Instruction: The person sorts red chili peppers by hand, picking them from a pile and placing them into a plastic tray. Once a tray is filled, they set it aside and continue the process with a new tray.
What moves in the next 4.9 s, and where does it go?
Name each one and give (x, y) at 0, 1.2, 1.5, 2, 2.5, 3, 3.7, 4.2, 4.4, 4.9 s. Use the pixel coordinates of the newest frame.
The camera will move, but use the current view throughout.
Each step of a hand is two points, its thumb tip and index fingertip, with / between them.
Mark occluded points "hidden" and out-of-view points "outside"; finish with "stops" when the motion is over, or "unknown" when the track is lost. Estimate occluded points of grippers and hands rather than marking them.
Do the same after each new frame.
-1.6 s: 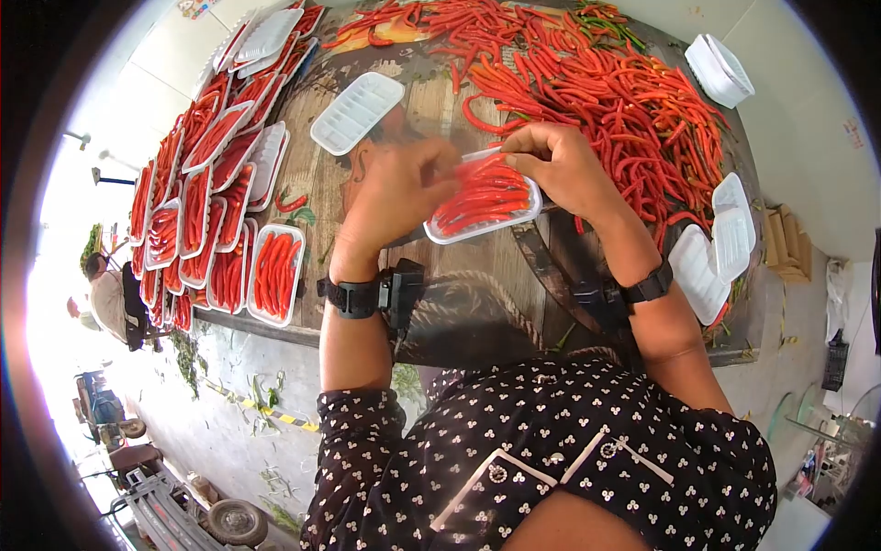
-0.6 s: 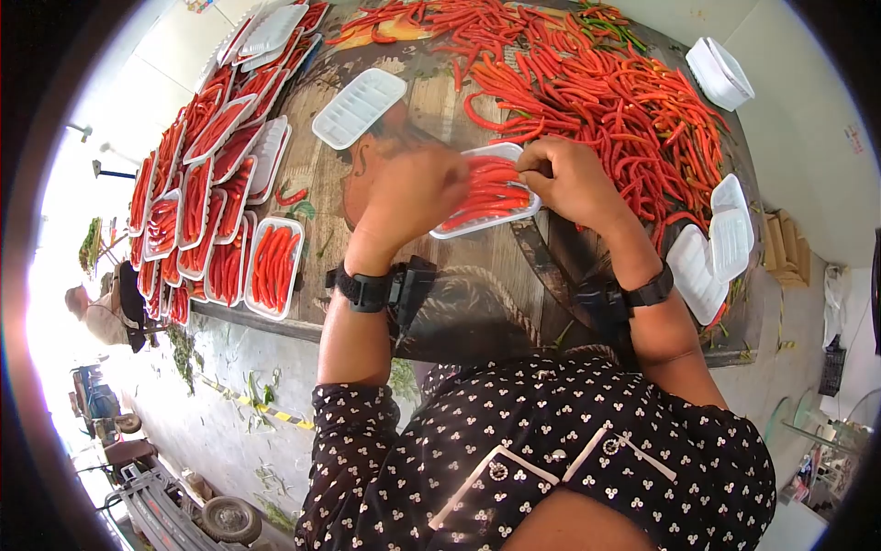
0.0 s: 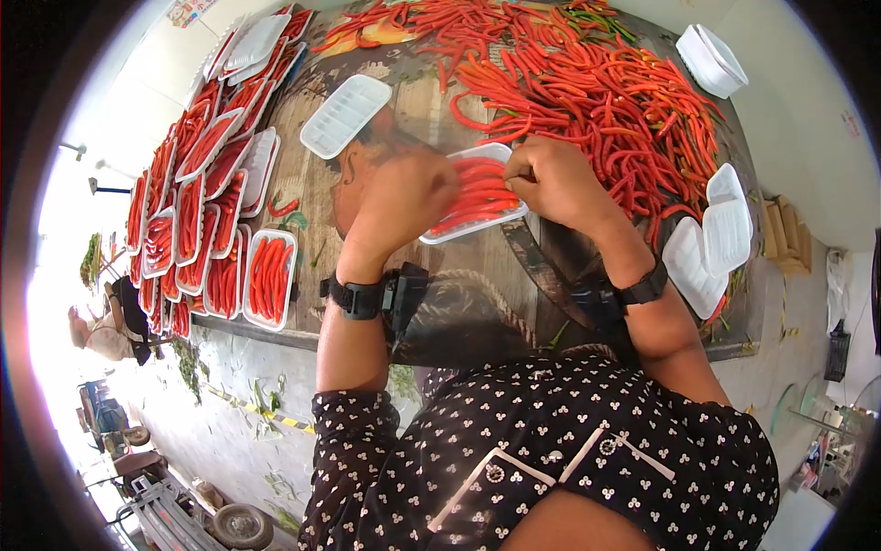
red chili pepper: hidden (570, 110) (497, 124) (458, 168) (457, 180) (449, 180) (452, 183) hidden hidden hidden
left hand: (447, 189)/(444, 183) (433, 171)/(427, 166) (451, 174)/(442, 159) (434, 191)/(427, 184) (434, 200)/(427, 193) (423, 198)/(423, 189) (426, 201)/(422, 190) (428, 194)/(421, 187) (423, 186)/(417, 182) (429, 191)/(429, 179)
right hand: (515, 183)/(515, 177) (564, 117)/(565, 103) (489, 135)/(488, 134) (478, 175)/(476, 166) (480, 189)/(478, 178) (469, 186)/(471, 184) (483, 185)/(482, 182) (517, 149)/(513, 140) (610, 125)/(609, 118) (623, 130)/(624, 118)

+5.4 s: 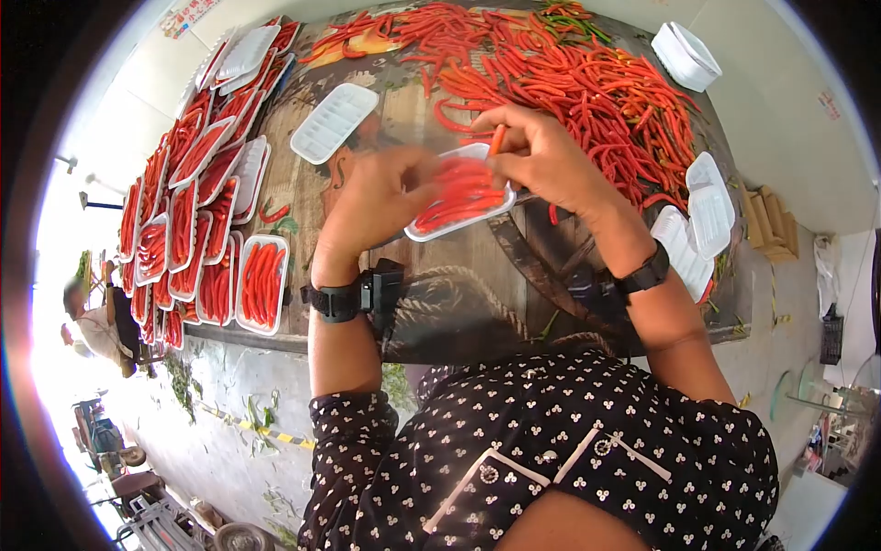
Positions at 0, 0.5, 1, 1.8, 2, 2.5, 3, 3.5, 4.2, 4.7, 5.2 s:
red chili pepper: (497, 142) (458, 182) (461, 188) (460, 192) (460, 193) hidden hidden hidden hidden hidden hidden
red chili pepper: hidden hidden hidden hidden hidden hidden (591, 118) (548, 102) (451, 161) stops
right hand: (486, 159)/(476, 133) (462, 167)/(449, 164) (482, 196)/(475, 186) (486, 196)/(490, 191) (484, 195)/(489, 193) (542, 143)/(540, 136) (589, 124)/(591, 111) (573, 98)/(572, 95) (473, 153)/(470, 148) (480, 168)/(482, 166) (480, 168)/(477, 161)

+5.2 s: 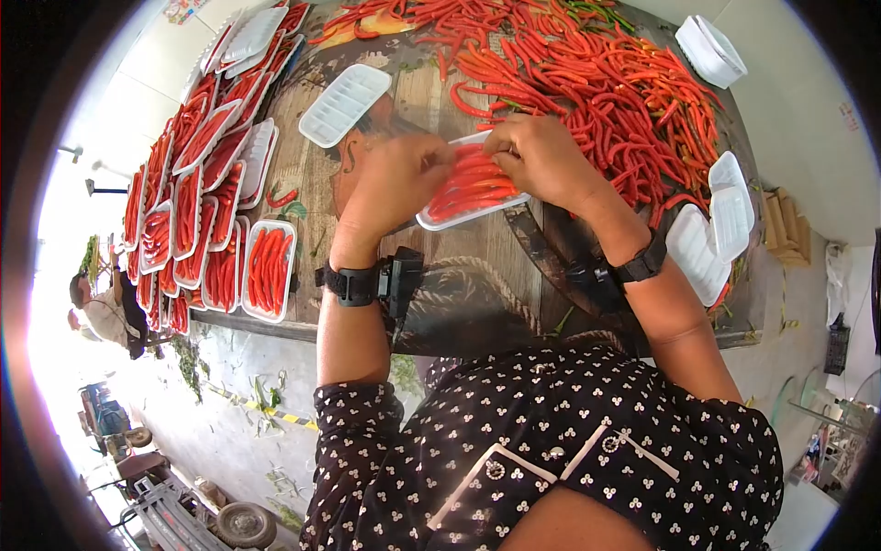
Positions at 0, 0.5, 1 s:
left hand: (443, 171)/(443, 162) (429, 160)/(433, 156) (404, 201)/(400, 176)
right hand: (498, 156)/(494, 149) (504, 148)/(500, 140) (515, 143)/(513, 129)

